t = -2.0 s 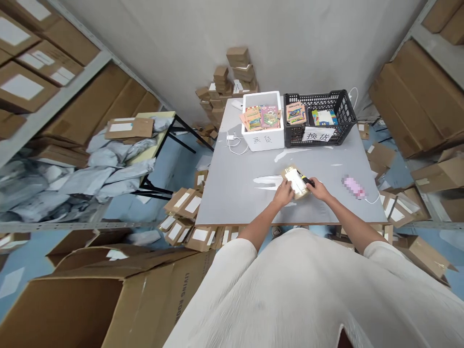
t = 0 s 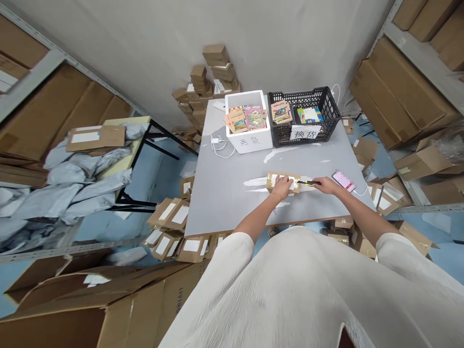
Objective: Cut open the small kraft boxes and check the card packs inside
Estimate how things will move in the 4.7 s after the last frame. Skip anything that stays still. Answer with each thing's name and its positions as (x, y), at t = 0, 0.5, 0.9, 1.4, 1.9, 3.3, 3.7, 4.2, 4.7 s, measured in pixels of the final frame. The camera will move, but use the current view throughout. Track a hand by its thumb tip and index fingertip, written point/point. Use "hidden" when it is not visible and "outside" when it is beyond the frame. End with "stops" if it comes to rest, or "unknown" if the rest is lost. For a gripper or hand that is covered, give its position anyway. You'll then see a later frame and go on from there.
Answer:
black and yellow utility knife: (310, 182) (309, 185) (318, 191) (311, 188) (306, 188) (316, 178) (318, 188) stops
left hand: (289, 193)/(292, 184) (288, 192)/(291, 185) (289, 191)/(293, 181) (286, 181)/(290, 174) (287, 182)/(288, 174) (276, 192)/(270, 180) (275, 191)/(264, 176) (272, 191)/(271, 189) (275, 200)/(281, 195)
right hand: (312, 186)/(311, 185) (308, 189)/(313, 191) (312, 191)/(316, 194) (312, 189)/(308, 186) (309, 191)/(306, 185) (312, 183)/(311, 180) (299, 177)/(297, 173) (293, 177)/(291, 173) (288, 188)/(288, 175)

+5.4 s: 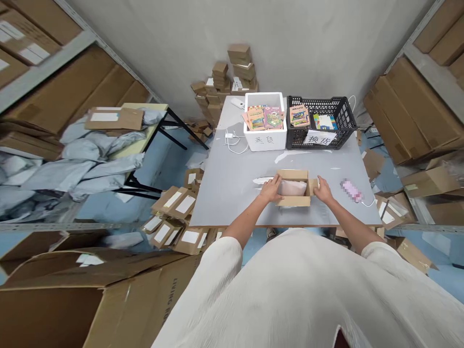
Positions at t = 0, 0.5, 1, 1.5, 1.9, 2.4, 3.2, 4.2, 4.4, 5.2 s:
small kraft box with white label: (294, 189) (292, 190) (292, 190) (293, 190) (293, 190) (291, 190) (292, 188) (253, 171) (245, 175) (244, 171)
peach card pack: hidden hidden hidden hidden (313, 168) (319, 177) (326, 189) stops
translucent white wrapping bag: (293, 188) (288, 188) (286, 190) (290, 190) (309, 166) (317, 176) (327, 190) (327, 190) (327, 190) (320, 186)
right hand: (315, 188)/(317, 176) (297, 188)/(295, 185) (293, 190)/(293, 187) (299, 188)/(298, 188) (322, 168)/(322, 167) unknown

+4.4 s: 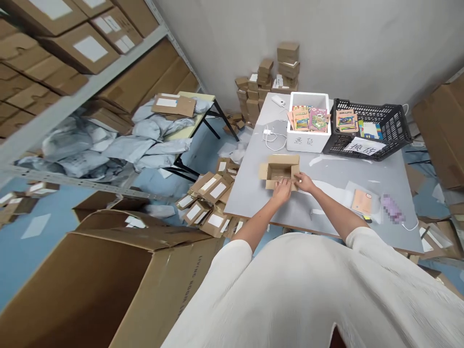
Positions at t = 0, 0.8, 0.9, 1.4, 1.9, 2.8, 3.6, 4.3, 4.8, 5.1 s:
peach card pack: (362, 202) (361, 199) (365, 199) (364, 197) (363, 197) (334, 191) stops
translucent white wrapping bag: (363, 203) (356, 196) (360, 197) (357, 197) (352, 197) (356, 189) (319, 163) (289, 171) (283, 170) (283, 170)
left hand: (289, 190)/(292, 181) (344, 195)/(347, 189) (352, 198)/(354, 192) (366, 205)/(365, 199) (367, 204)/(365, 196) (351, 191)/(351, 184) (316, 166)/(318, 165) (284, 172)/(288, 167) (311, 169)/(318, 163) (330, 185)/(337, 181)
right hand: (296, 181)/(293, 175) (363, 195)/(357, 191) (371, 198)/(365, 194) (379, 209)/(373, 204) (372, 206)/(367, 203) (366, 191)/(361, 189) (326, 165)/(325, 163) (292, 177)/(287, 172) (322, 177)/(317, 173) (345, 193)/(341, 188)

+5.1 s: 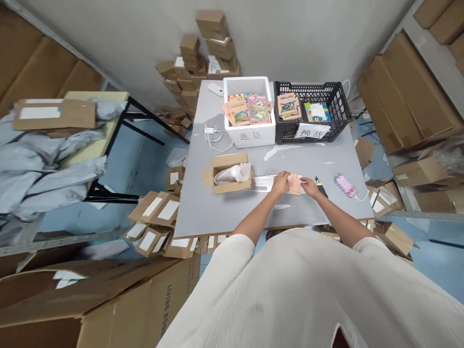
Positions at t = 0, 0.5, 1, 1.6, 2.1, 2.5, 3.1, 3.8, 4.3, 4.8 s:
peach card pack: (294, 184) (294, 184) (296, 186) (300, 185) (297, 187) (305, 185) (293, 186) (298, 188) (289, 188) (292, 189)
left hand: (285, 181)/(292, 175) (292, 191)/(293, 184) (295, 192)/(295, 185) (293, 192)/(291, 185) (294, 199)/(291, 190) (298, 199)/(299, 191) unknown
right hand: (301, 184)/(298, 180) (304, 189)/(301, 184) (303, 188)/(301, 187) (303, 189)/(303, 188) (301, 190)/(301, 190) (306, 186)/(308, 187) (299, 192)/(298, 189) (297, 190)/(299, 190) (298, 195)/(295, 192) unknown

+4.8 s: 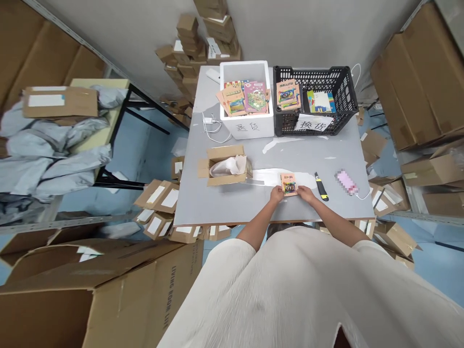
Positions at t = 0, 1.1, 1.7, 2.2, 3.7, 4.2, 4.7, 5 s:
small kraft box with white label: (227, 165) (227, 165) (227, 165) (227, 165) (237, 163) (238, 164) (190, 167) (175, 166)
peach card pack: (289, 184) (258, 123) (229, 101) stops
left hand: (286, 191)/(284, 189) (254, 142)/(252, 132) (236, 138)/(240, 122) (237, 132)/(239, 117) (204, 177)/(195, 167) (206, 182)/(208, 177) (151, 199)/(153, 191) (145, 214)/(142, 209)

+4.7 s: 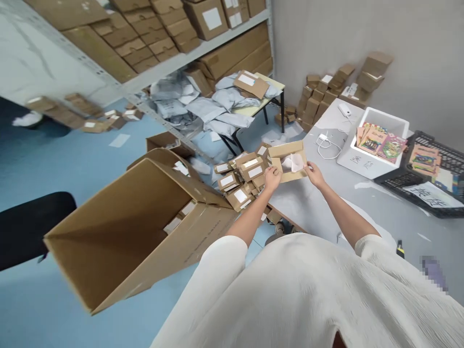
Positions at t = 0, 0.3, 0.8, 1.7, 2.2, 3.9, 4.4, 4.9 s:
small kraft box with white label: (289, 161) (278, 154) (254, 167) (254, 167) hidden hidden hidden hidden
left hand: (279, 173)/(279, 167) (267, 179)/(264, 174) (230, 201)/(229, 193) (137, 254)/(138, 247) (133, 245)/(136, 240) (176, 234)/(177, 230) stops
right hand: (303, 165)/(306, 161) (292, 168)/(300, 159) (248, 187)/(250, 183) (158, 227)/(161, 224) (159, 218)/(160, 218) (192, 216)/(192, 207) (186, 216)/(188, 204) unknown

